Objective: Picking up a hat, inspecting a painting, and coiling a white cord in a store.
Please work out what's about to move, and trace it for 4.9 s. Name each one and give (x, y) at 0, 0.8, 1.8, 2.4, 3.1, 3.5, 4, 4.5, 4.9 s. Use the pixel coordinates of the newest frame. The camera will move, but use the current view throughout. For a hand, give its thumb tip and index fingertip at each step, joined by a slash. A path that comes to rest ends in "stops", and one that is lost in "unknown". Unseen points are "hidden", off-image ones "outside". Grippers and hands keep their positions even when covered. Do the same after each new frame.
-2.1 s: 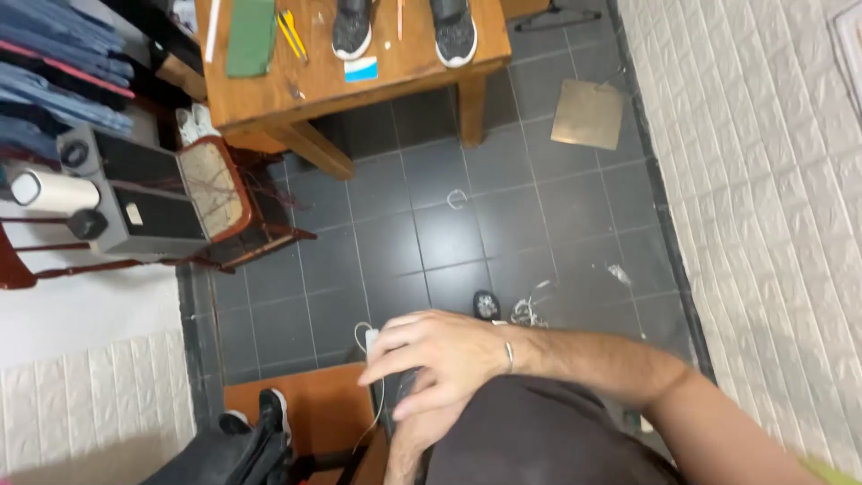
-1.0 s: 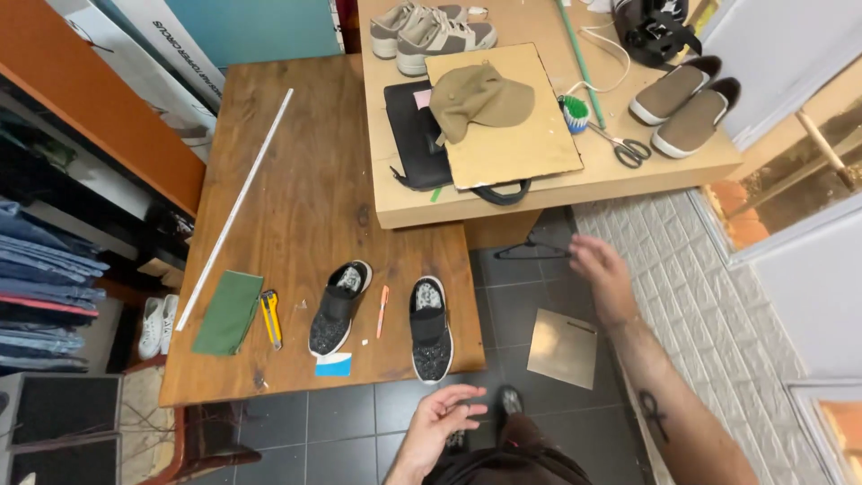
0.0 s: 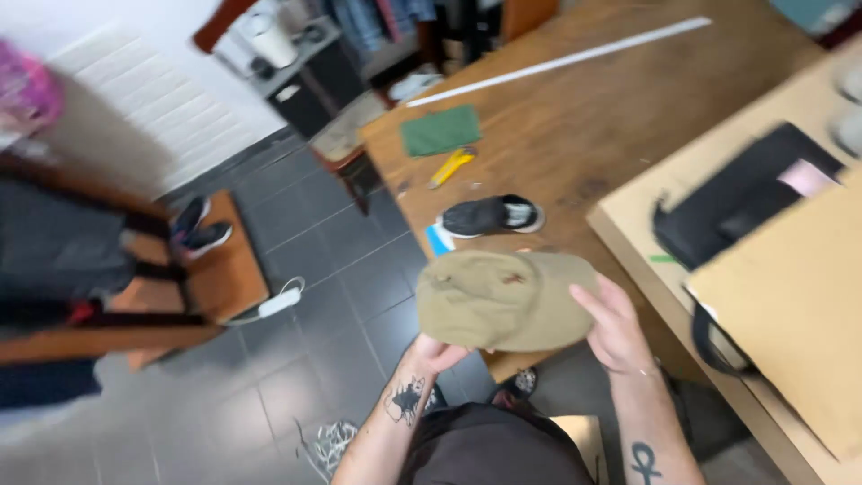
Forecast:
khaki cap: (505, 299) (328, 377) (237, 245) (164, 197) (72, 171) outside (4, 148) outside (14, 159)
left hand: (446, 293)/(458, 289) (293, 371)/(303, 378) (186, 276)/(192, 261) (147, 189)/(158, 184) (36, 155)/(36, 154) outside (14, 169)/(5, 174) (11, 173)/(4, 175) (25, 181)/(21, 187)
right hand: (570, 285)/(561, 265) (372, 329)/(372, 320) (304, 206)/(297, 210) (280, 180)/(280, 171) (60, 159)/(41, 154) outside outside outside (2, 174)/outside

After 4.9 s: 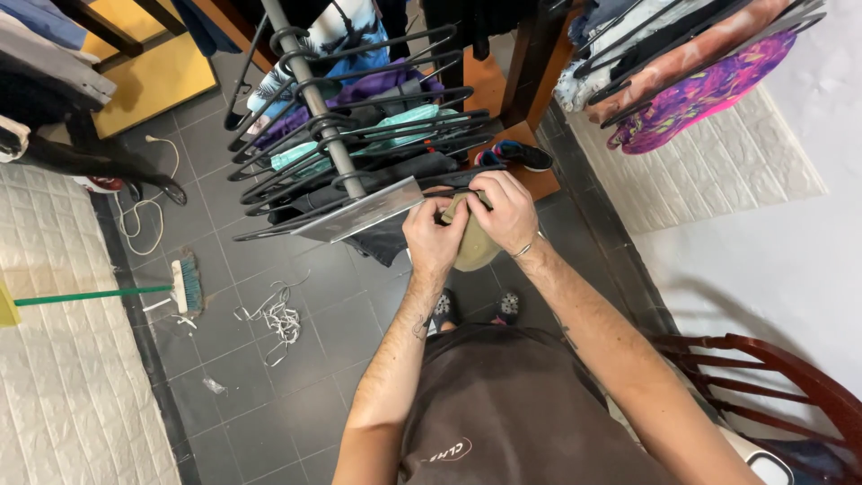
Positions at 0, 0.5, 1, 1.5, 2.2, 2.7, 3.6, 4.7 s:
khaki cap: (473, 240) (474, 245) (471, 257) (477, 255) (473, 300) (473, 314) (415, 245) hidden
black plastic hanger: (361, 216) (360, 215) (366, 215) (363, 219) (383, 224) (383, 224) (383, 224) hidden
left hand: (462, 204)/(453, 205) (463, 208)/(455, 198) (458, 216)/(461, 197) (456, 227)/(449, 208) (469, 281)/(475, 260) (454, 290)/(446, 240) (387, 200)/(375, 182) (378, 368)/(351, 359)
right hand: (468, 189)/(471, 187) (467, 194)/(464, 192) (470, 209)/(462, 202) (465, 220)/(465, 210) (497, 206)/(498, 176) (505, 260)/(497, 263) (487, 156)/(481, 151) (354, 346)/(352, 363)

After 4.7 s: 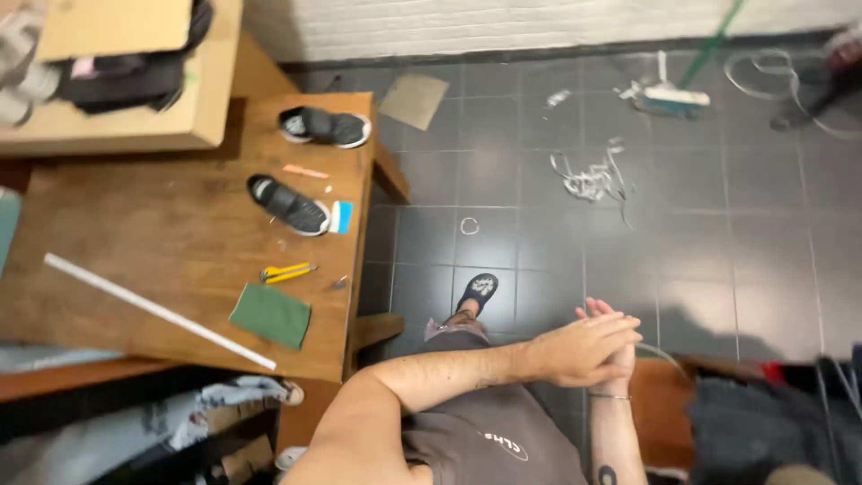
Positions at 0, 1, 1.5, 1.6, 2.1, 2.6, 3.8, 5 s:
moon painting on board: (114, 24) (114, 24) (114, 24) (114, 24) (114, 24) (136, 9) outside outside
left hand: (624, 372)/(633, 338) (477, 179)/(500, 168) (366, 27)/(378, 30) (322, 25)/(329, 25) (210, 85)/(203, 101) (190, 46)/(181, 59) outside (243, 46)/(253, 51)
right hand: (626, 329)/(599, 308) (426, 170)/(421, 136) (500, 66)/(501, 59) (496, 53)/(499, 53) (402, 22)/(399, 25) (408, 18)/(410, 24) outside outside

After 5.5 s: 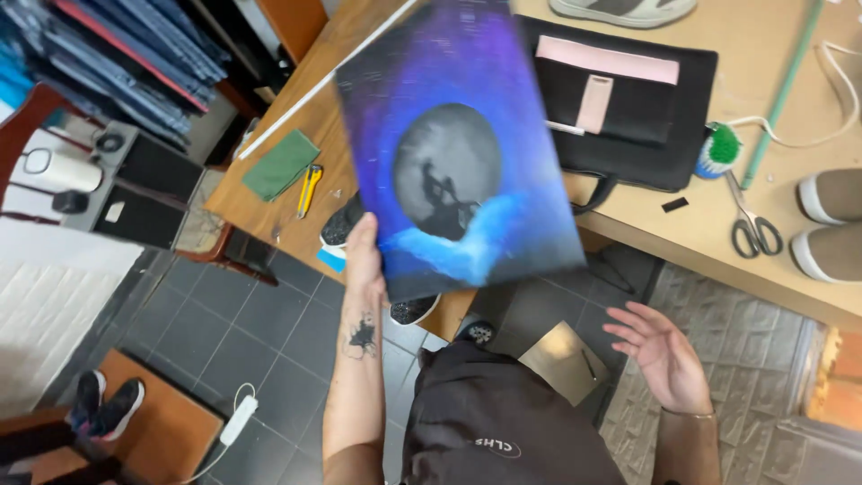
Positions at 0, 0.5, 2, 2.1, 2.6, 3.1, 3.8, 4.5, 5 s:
moon painting on board: (455, 155) (265, 257) hidden (285, 121) (287, 142) (289, 132) stops
short white stick: (564, 128) (564, 128) (564, 128) (564, 128) (564, 128) (564, 128) (549, 117) (377, 141) (377, 126)
left hand: (371, 218)/(382, 214) (229, 333)/(247, 321) unknown
right hand: (673, 331)/(629, 306) (587, 344)/(574, 331) (470, 404)/(465, 412) (468, 402)/(463, 409) (465, 379)/(463, 385) (459, 391)/(458, 396) (444, 469)/(444, 469) (477, 418)/(474, 423) (443, 430)/(445, 434)

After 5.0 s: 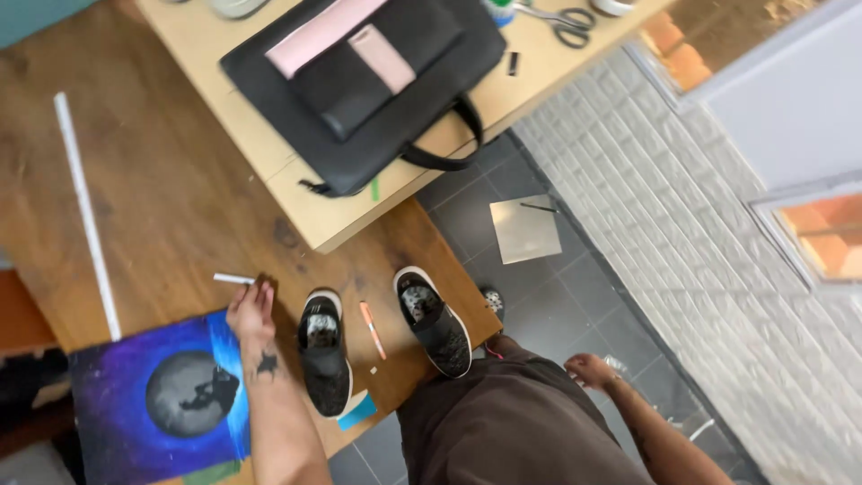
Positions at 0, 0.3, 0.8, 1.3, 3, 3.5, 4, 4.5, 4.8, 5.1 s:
black briefcase with pink trim: (364, 74) (364, 74) (364, 74) (364, 74) hidden hidden (183, 323) (182, 356) (199, 352) (209, 373)
small black tag: (513, 63) (513, 63) (513, 63) (502, 71) hidden hidden hidden hidden (572, 318) (574, 315)
left hand: (258, 282)/(252, 285) (257, 319)/(254, 316) unknown
right hand: (562, 362)/(563, 362) (551, 295)/(547, 293) (509, 77)/(510, 62) (494, 69)/(492, 69) unknown

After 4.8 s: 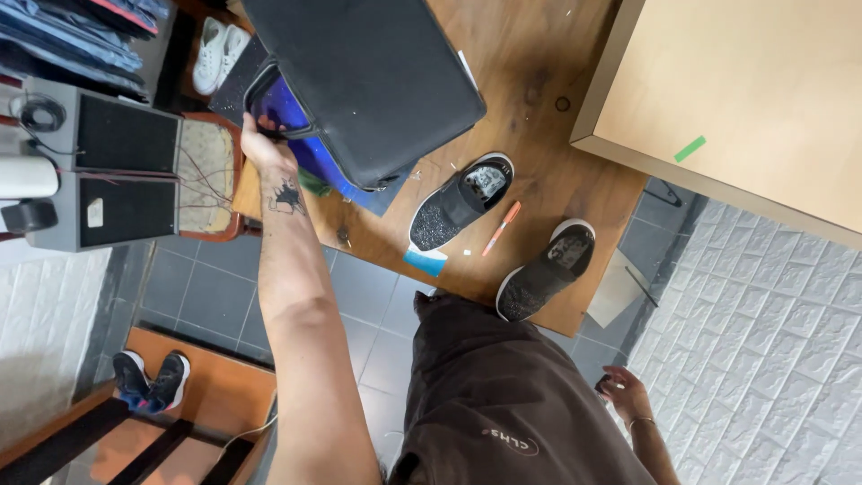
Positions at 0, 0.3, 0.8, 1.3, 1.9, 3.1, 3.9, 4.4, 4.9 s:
black briefcase with pink trim: (370, 81) (382, 109) stops
small black tag: (614, 385) (616, 385) (607, 357) (592, 318) (560, 315) (554, 315) (542, 317) hidden hidden
left hand: (247, 114)/(255, 120) (303, 126)/(285, 118) (419, 174)/(422, 165) (498, 262)/(500, 255) (559, 314)/(557, 303) (561, 324)/(554, 308) (520, 300)/(507, 261) (473, 244)/(479, 237) (480, 242)/(479, 238)
right hand: (600, 383)/(601, 368) (601, 383)/(600, 368) (604, 384)/(606, 373) (593, 327)/(598, 319) (560, 321)/(573, 316) (558, 312)/(559, 300) (542, 320)/(545, 309) (545, 316)/(550, 313) (525, 309)/(526, 297)

